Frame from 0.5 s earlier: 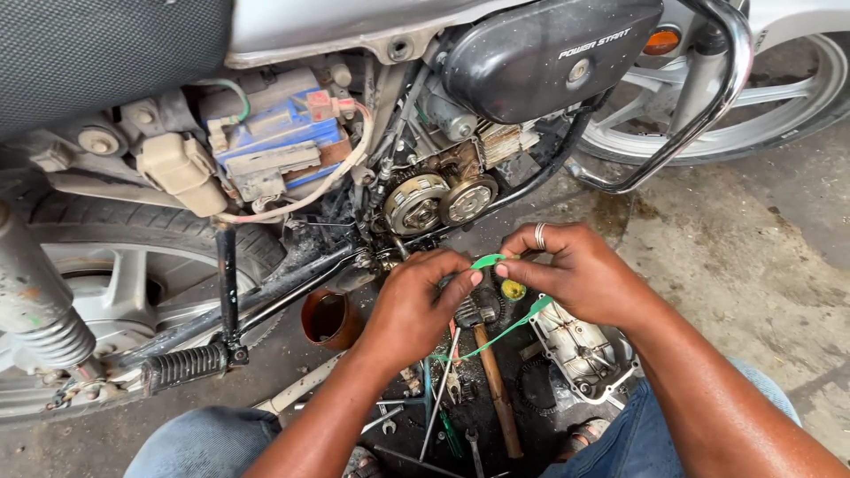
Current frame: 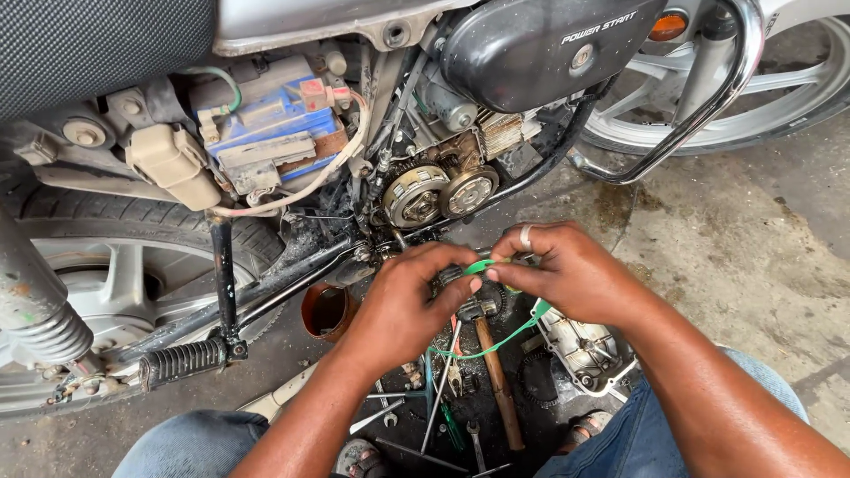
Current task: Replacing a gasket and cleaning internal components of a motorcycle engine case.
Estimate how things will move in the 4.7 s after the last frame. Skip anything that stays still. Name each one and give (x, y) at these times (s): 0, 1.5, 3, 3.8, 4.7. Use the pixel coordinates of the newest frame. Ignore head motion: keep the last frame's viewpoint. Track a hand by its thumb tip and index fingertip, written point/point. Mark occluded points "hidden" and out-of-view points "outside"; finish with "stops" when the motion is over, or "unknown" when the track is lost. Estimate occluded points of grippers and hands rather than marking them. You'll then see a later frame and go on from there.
green engine cover gasket: (483, 308) (456, 328) (509, 290) (466, 292) (454, 258)
left hand: (473, 286)/(467, 256) (429, 301)/(428, 290) (397, 296)/(395, 288) (431, 282)/(426, 276) (426, 235)/(420, 231)
right hand: (496, 273)/(498, 265) (497, 277)/(495, 267) (540, 246)/(532, 244) (491, 259)/(485, 248) (474, 228)/(471, 225)

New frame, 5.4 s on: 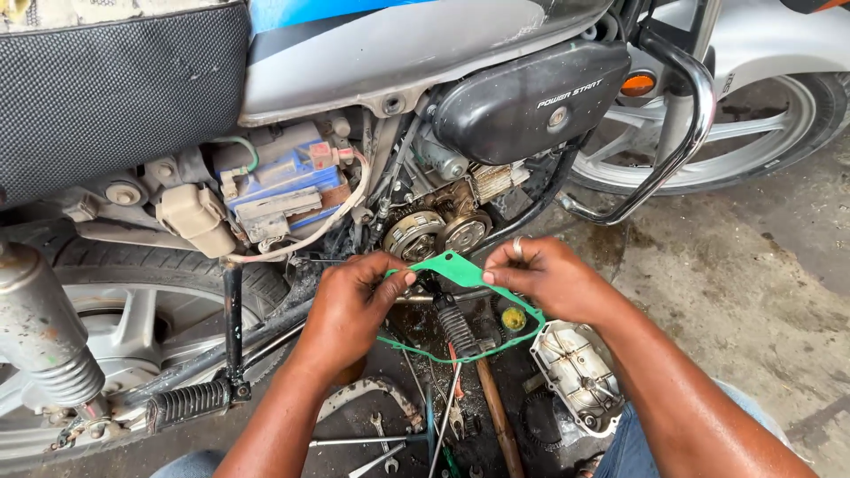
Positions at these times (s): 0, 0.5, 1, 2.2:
green engine cover gasket: (458, 308) (468, 315) (463, 274) (476, 263)
left hand: (411, 278)/(405, 273) (426, 273)/(422, 266) (395, 256)/(390, 257) (453, 219)/(452, 212)
right hand: (488, 280)/(487, 277) (478, 285)/(474, 282) (502, 256)/(500, 253) (474, 229)/(475, 224)

